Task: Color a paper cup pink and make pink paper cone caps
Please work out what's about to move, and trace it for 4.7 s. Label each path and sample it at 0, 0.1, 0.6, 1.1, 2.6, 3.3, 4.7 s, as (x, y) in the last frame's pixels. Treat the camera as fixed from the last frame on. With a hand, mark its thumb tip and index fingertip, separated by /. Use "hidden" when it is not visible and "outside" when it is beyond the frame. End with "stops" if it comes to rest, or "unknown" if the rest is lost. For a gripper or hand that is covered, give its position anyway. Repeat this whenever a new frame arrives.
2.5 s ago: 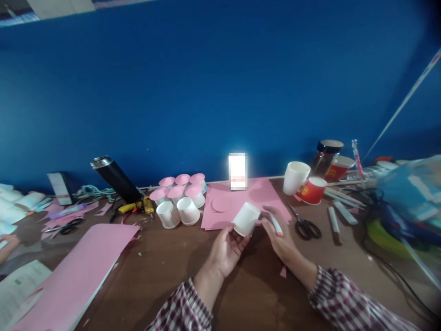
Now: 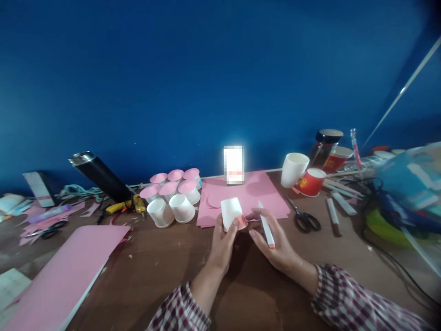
left hand: (237, 220)/(233, 213) (236, 220)/(233, 212) (237, 219)/(235, 213) (237, 220)/(235, 212) (226, 215)/(237, 213) (226, 216)/(237, 212) (231, 216)/(239, 212)

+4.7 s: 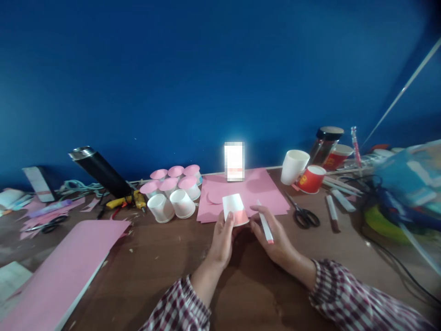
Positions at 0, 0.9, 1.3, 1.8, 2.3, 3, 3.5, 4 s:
white marker with pink end: (265, 225) (276, 222) (277, 219) (280, 215) (273, 225) (267, 226) stops
right hand: (253, 222)/(251, 211) (264, 218)/(255, 209) (266, 215)/(256, 213) (269, 210)/(263, 209) (264, 217)/(257, 208) (253, 224)/(252, 212) (256, 219)/(253, 210) (254, 219)/(252, 210)

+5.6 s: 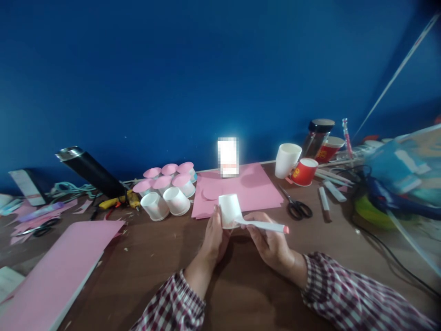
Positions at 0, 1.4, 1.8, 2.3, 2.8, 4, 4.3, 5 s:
white marker with pink end: (264, 225) (263, 224) (262, 224) (265, 221) (268, 217) (272, 210) stops
right hand: (249, 225)/(244, 222) (248, 225)/(244, 222) (249, 225)/(244, 222) (251, 221)/(246, 220) (254, 217)/(249, 219) (259, 210)/(253, 208) stops

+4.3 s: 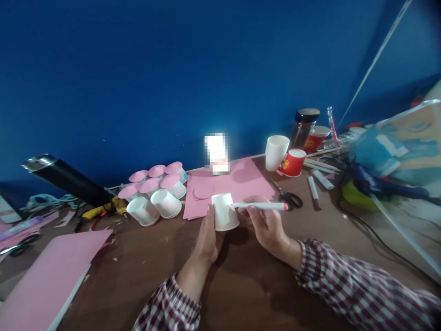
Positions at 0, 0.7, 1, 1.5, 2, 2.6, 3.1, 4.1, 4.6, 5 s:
white marker with pink end: (262, 205) (261, 205) (262, 205) (261, 205) (260, 204) (262, 203) (258, 219) stops
right hand: (249, 206)/(243, 204) (249, 206)/(243, 204) (249, 205)/(243, 205) (249, 206)/(242, 205) (248, 205)/(244, 205) (250, 204)/(245, 203) (242, 218)/(239, 214) stops

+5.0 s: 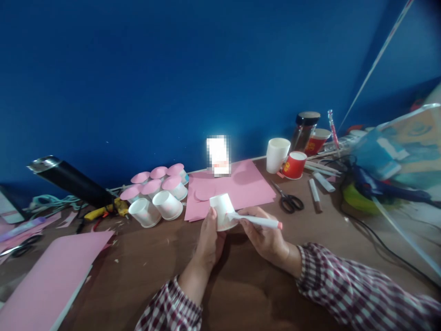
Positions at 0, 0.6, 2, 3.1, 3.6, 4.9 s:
right hand: (242, 220)/(238, 216) (244, 216)/(241, 214) (245, 213)/(243, 213) (246, 214)/(243, 213) (246, 212)/(243, 212) (243, 220)/(238, 216)

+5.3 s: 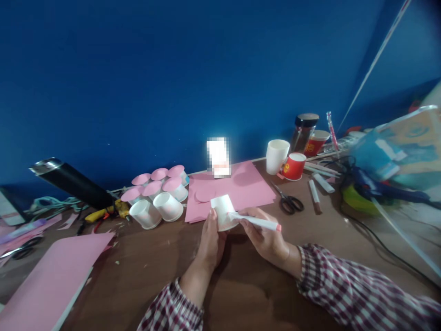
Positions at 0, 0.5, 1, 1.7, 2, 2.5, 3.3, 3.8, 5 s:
white marker with pink end: (256, 222) (258, 219) (259, 217) (260, 217) (261, 216) (261, 217) (260, 217) (262, 216) (265, 211)
left hand: (214, 208)/(228, 207) (219, 210)/(229, 207) (221, 212)/(228, 207) (223, 212)/(229, 208) (221, 212)/(229, 208) (223, 211)/(229, 209) (223, 211)/(230, 209) (223, 211)/(229, 209) (218, 208)/(225, 206)
right hand: (243, 220)/(239, 216) (245, 218)/(240, 214) (245, 216)/(242, 213) (246, 216)/(242, 213) (246, 216)/(243, 213) (246, 216)/(243, 213) (246, 216)/(242, 214) (247, 215)/(243, 214) (251, 209)/(247, 202)

